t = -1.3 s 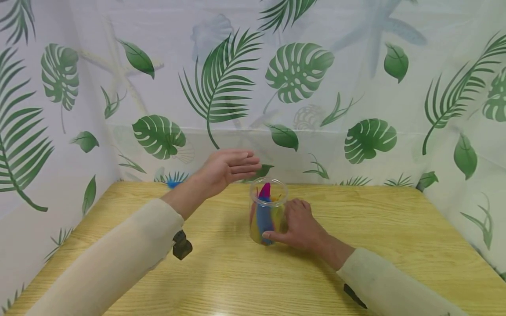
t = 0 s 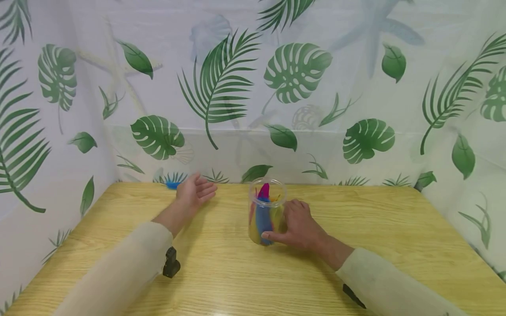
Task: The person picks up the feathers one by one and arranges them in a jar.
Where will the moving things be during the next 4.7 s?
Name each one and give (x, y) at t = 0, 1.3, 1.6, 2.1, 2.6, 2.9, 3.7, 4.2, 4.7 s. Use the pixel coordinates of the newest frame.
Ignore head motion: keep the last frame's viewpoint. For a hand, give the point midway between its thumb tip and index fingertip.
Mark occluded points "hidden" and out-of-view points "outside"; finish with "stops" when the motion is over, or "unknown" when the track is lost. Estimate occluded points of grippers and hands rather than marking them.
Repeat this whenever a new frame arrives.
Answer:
blue feather: (173, 185) (173, 185) (187, 185) (185, 183) (190, 181) (191, 180) (202, 175) (205, 175) (213, 171)
left hand: (215, 174) (206, 182) (205, 181) (211, 182) (211, 184) (214, 185) (216, 189) (220, 187) (226, 181)

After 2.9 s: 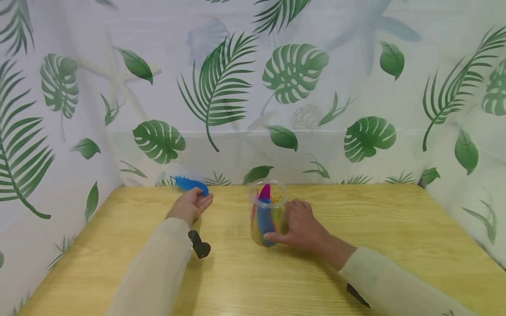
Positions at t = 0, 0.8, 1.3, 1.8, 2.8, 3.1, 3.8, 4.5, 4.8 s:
blue feather: (191, 184) (202, 179) (204, 179) (210, 175) (219, 172) (221, 171) (222, 163) (232, 150) (235, 143)
left hand: (216, 187) (218, 191) (222, 189) (227, 183) (232, 179) (236, 178) (241, 172) (249, 167) (257, 164)

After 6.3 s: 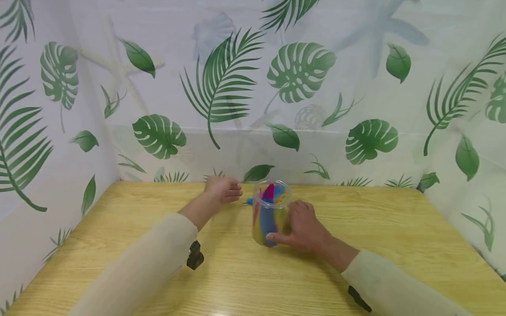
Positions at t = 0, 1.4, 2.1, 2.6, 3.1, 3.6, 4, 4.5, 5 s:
blue feather: (263, 197) (229, 163) (235, 152) (241, 154) (247, 156) (260, 171) (263, 188) (268, 212) (268, 212)
left hand: (247, 180) (250, 183) (254, 166) (260, 162) (266, 161) (276, 164) (280, 164) (281, 158) (257, 163)

